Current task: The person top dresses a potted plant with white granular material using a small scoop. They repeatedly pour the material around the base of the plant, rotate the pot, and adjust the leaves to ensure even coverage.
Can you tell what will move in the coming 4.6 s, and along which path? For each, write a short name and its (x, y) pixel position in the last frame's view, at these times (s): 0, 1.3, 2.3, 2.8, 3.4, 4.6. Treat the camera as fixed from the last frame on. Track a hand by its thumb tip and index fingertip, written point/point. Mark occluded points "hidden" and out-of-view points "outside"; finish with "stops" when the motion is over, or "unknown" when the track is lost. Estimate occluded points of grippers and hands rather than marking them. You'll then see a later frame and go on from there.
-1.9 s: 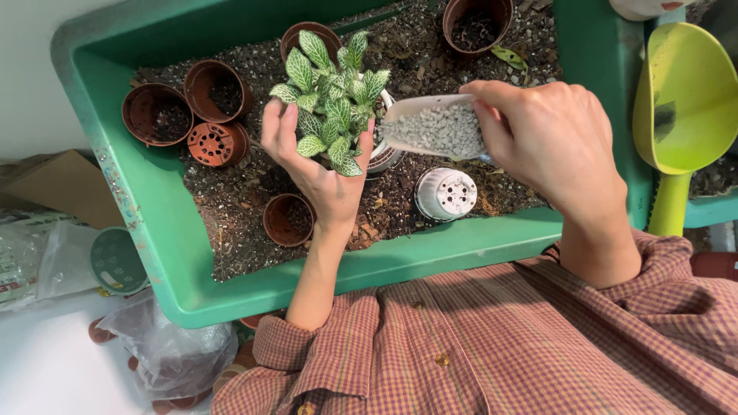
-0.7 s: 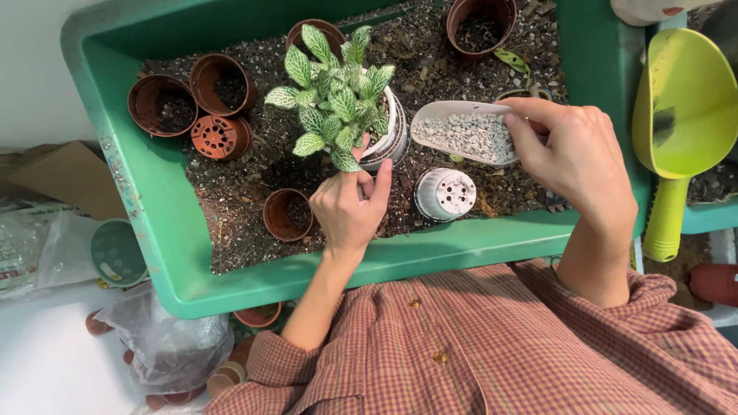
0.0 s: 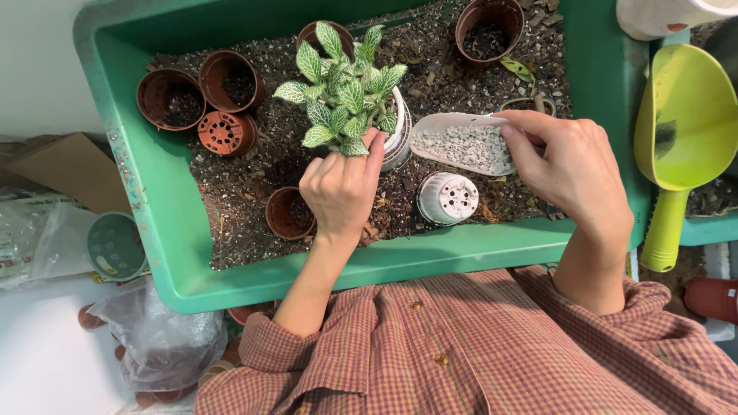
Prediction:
small translucent white scoop: (465, 143) (438, 144) (417, 157) (412, 155) (416, 149) (461, 149)
left hand: (380, 137)/(367, 148) (376, 142)/(368, 139) (339, 160)/(346, 154) (336, 152)/(346, 153) (338, 155)/(342, 158) (364, 171)/(348, 188)
right hand: (506, 128)/(503, 111) (478, 129)/(471, 111) (455, 142)/(452, 125) (454, 141)/(446, 123) (459, 139)/(452, 120) (504, 140)/(500, 120)

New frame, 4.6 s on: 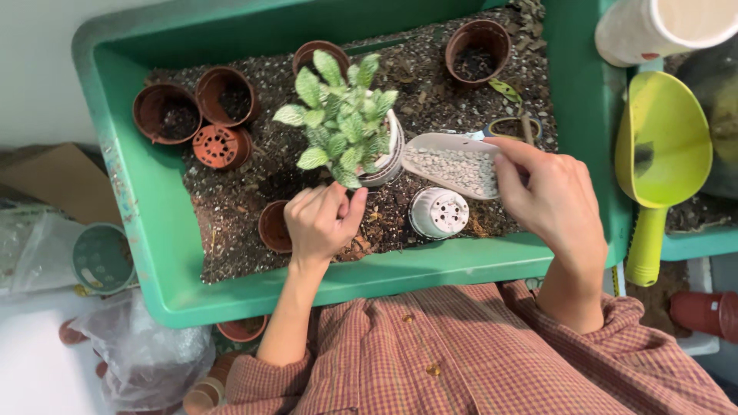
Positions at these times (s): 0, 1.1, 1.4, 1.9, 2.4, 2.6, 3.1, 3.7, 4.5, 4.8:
small translucent white scoop: (454, 165) (459, 156) (460, 158) (452, 152) (449, 146) stops
green veined-leaf plant in white pot: (347, 122) (341, 123) (358, 112) stops
left hand: (361, 185)/(345, 201) (378, 173)/(300, 99) (369, 193)/(287, 102) (385, 153)/(389, 146) (374, 132)/(371, 142) (367, 134)/(367, 144) (373, 139)/(363, 157) (375, 148)/(362, 156) (373, 145)/(365, 167) (385, 146)/(369, 171)
right hand: (496, 157)/(492, 138) (502, 151)/(497, 132) (505, 153)/(499, 133) (495, 140)/(487, 123) (493, 130)/(488, 114) (492, 130)/(484, 111) (491, 131)/(482, 114) stops

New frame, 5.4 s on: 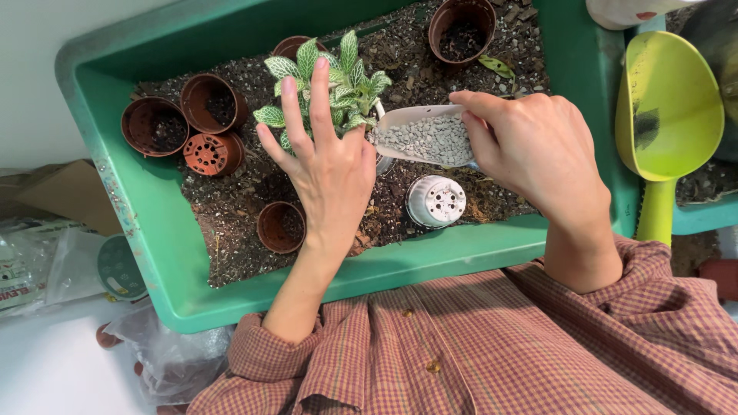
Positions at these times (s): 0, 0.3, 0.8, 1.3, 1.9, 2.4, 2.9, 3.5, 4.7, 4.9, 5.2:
small translucent white scoop: (426, 135) (425, 136) (427, 137) (424, 136) (426, 137) (440, 126) (448, 125) (447, 125) (461, 126) (465, 127) (456, 136)
green veined-leaf plant in white pot: (340, 101) (340, 101) (340, 101) (340, 101) (340, 101) (340, 101) (340, 101) (340, 101) (341, 114) (346, 118) (344, 109)
left hand: (362, 136)/(359, 150) (359, 137)/(358, 159) (354, 134)/(348, 162) (360, 132)/(352, 147) (360, 132)/(354, 155) (368, 168)/(365, 165) (405, 171)/(365, 136) (403, 179)/(374, 152) (372, 168)/(291, 100) (364, 178)/(286, 85) (385, 158)/(341, 144)
right hand: (467, 116)/(460, 97) (469, 115)/(462, 97) (467, 115)/(460, 98) (466, 115)/(461, 99) (468, 116)/(461, 100) (483, 109)/(475, 93) (492, 110)/(486, 89) (492, 106)/(484, 88) (505, 117)/(500, 98) (509, 117)/(504, 97) (500, 124)/(496, 104)

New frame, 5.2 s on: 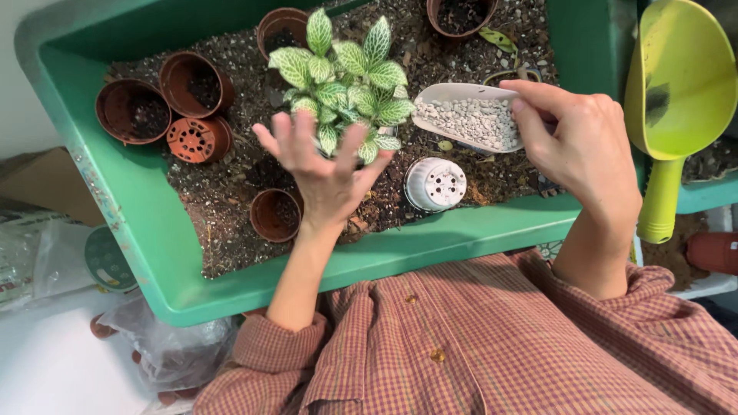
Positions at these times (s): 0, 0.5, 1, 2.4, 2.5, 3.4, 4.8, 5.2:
small translucent white scoop: (468, 116) (457, 128) (463, 127) (439, 122) (439, 124) (427, 140) (442, 126) (442, 111)
left hand: (391, 141)/(351, 125) (366, 113)/(396, 90) (396, 141)/(402, 123) (358, 126)/(354, 123) (358, 127)/(355, 122) (355, 126)/(356, 118) (351, 127)/(355, 120) (346, 128)/(352, 123)
right hand: (516, 103)/(511, 81) (504, 111)/(495, 89) (506, 112)/(498, 91) (486, 103)/(481, 82) (486, 107)/(479, 85) (470, 122)/(461, 97) (495, 108)/(486, 87) (488, 92)/(478, 70)

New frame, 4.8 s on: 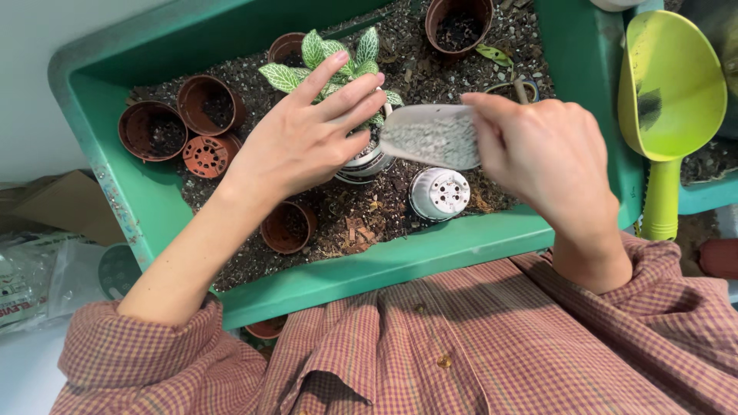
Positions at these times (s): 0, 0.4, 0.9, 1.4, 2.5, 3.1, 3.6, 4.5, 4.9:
small translucent white scoop: (432, 135) (431, 121) (430, 125) (460, 134) (461, 135) (470, 133) (468, 140) (467, 137) (437, 138)
green veined-leaf plant in white pot: (345, 101) (345, 101) (345, 101) (345, 101) (345, 101) (345, 112) (347, 122) (340, 109) (340, 109)
left hand: (347, 138)/(351, 131) (343, 140)/(348, 135) (361, 163)/(361, 151) (351, 176)/(336, 146) (319, 183)/(307, 176) (393, 153)/(290, 115) (352, 181)/(316, 73) (369, 146)/(368, 147) (351, 139)/(351, 134)
right hand: (480, 117)/(472, 98) (473, 101)/(463, 82) (471, 104)/(461, 85) (499, 120)/(492, 99) (502, 122)/(497, 100) (514, 124)/(509, 100) (510, 128)/(506, 107) (516, 124)/(508, 103) (480, 118)/(472, 101)

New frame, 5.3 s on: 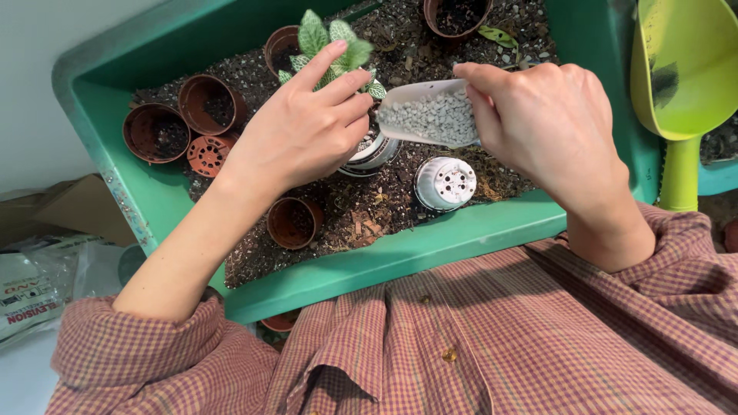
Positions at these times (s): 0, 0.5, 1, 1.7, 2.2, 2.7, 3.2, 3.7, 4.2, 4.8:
small translucent white scoop: (430, 113) (428, 116) (423, 122) (428, 98) (422, 94) (441, 94) (458, 108) (458, 108) (471, 94) (479, 76)
left hand: (352, 124)/(348, 121) (349, 123)/(343, 120) (350, 124)/(344, 123) (351, 122)/(346, 118) (349, 124)/(345, 123) (357, 135)/(360, 126) (362, 232)/(377, 212) (330, 159)/(319, 127) (356, 141)/(305, 111) (382, 170)/(362, 141)
right hand: (474, 90)/(465, 73) (470, 92)/(460, 72) (464, 97)/(452, 78) (473, 73)/(461, 54) (463, 67)/(453, 48) (485, 69)/(474, 50) (500, 89)/(492, 67) (504, 90)/(496, 63) (520, 68)/(510, 39) (522, 41)/(512, 20)

